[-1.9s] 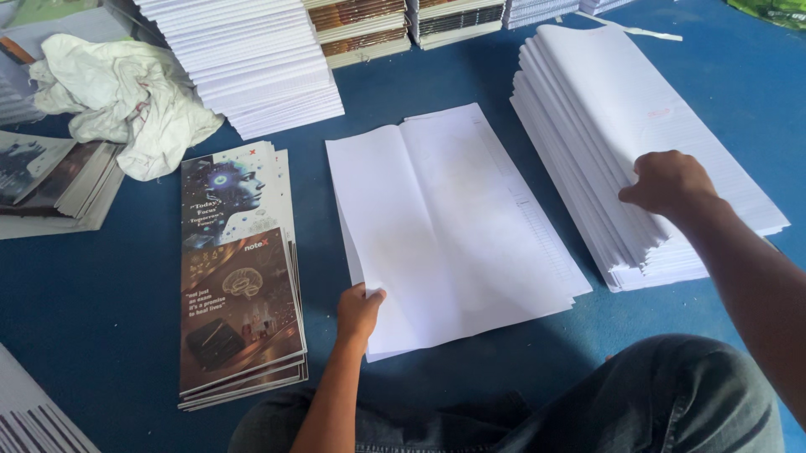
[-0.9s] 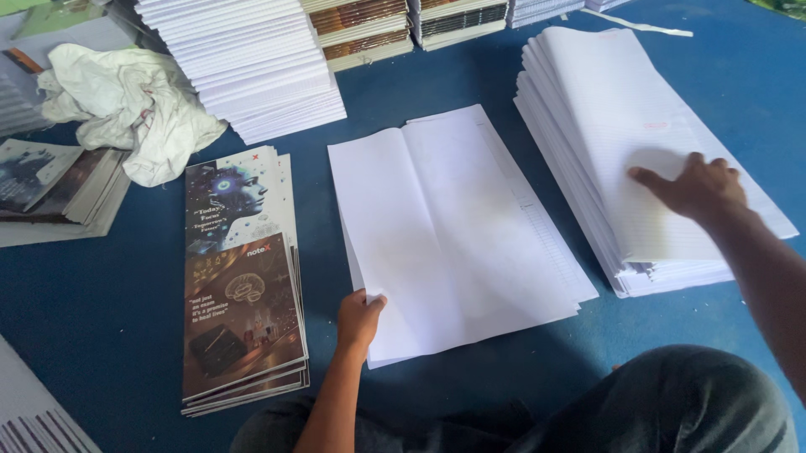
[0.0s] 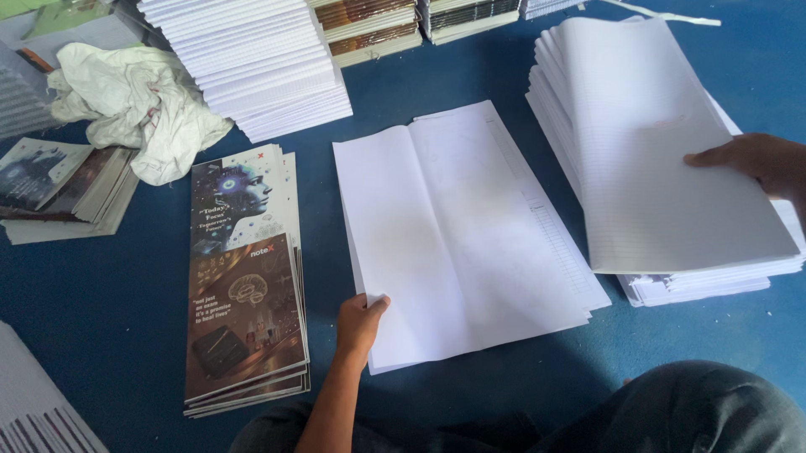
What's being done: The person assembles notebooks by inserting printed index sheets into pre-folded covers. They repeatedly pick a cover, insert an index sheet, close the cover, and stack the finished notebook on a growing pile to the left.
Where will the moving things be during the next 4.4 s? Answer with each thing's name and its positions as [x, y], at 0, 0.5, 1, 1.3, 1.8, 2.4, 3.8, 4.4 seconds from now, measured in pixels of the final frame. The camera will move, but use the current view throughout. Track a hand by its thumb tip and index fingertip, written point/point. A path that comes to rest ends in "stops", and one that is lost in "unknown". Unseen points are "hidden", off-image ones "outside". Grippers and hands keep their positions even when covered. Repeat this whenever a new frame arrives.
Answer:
folded bundle of ruled paper: [657, 148] [596, 146] [503, 197] [505, 206] hidden hidden hidden hidden
white printed index sheet: [457, 237] [451, 241] [422, 237] [441, 215] [478, 214] [472, 213] [451, 213] [448, 211]
left hand: [388, 299]/[390, 308] [389, 292]/[388, 301] [410, 265]/[409, 247] [473, 254]/[463, 251] [428, 266]/[412, 250] [421, 259]/[418, 253] [394, 232]/[395, 220] [392, 231]/[393, 218]
right hand: [688, 164]/[707, 162] [623, 159]/[630, 138] [522, 209]/[524, 194] [515, 219]/[518, 203] [507, 219]/[506, 209] [502, 214]/[495, 210] [487, 227]/[480, 212] [485, 229]/[480, 211]

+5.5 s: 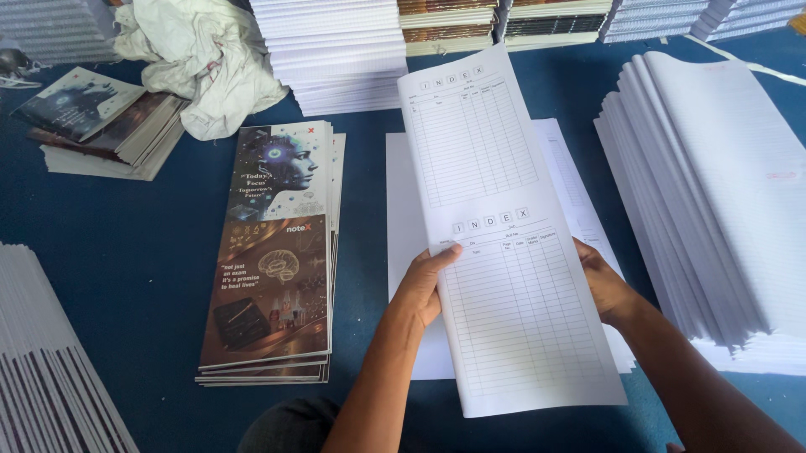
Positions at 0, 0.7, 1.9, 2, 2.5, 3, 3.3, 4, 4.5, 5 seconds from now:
white printed index sheet: [501, 232] [504, 227] [507, 276] [507, 276] [521, 248] [520, 254] [519, 255] [517, 256] [521, 255] [556, 233]
printed notebook cover: [272, 232] [272, 232] [272, 232] [272, 232] [272, 232] [272, 232] [278, 237] [304, 242] [390, 222] [409, 231]
left hand: [462, 248]/[464, 245] [461, 239]/[468, 232] [472, 279]/[473, 277] [471, 279]/[471, 278] [476, 282]/[476, 285] [352, 260]/[316, 243] [354, 281]/[306, 256] [356, 258]/[348, 243] [428, 248]/[420, 228] [454, 260]/[445, 244]
right hand: [541, 266]/[530, 251] [554, 245]/[536, 249] [522, 287]/[526, 282] [524, 286]/[527, 276] [541, 260]/[546, 251] [542, 267]/[545, 258] [538, 269]/[542, 259] [538, 268]/[543, 260] [542, 269]/[545, 259] [580, 246]/[590, 231]

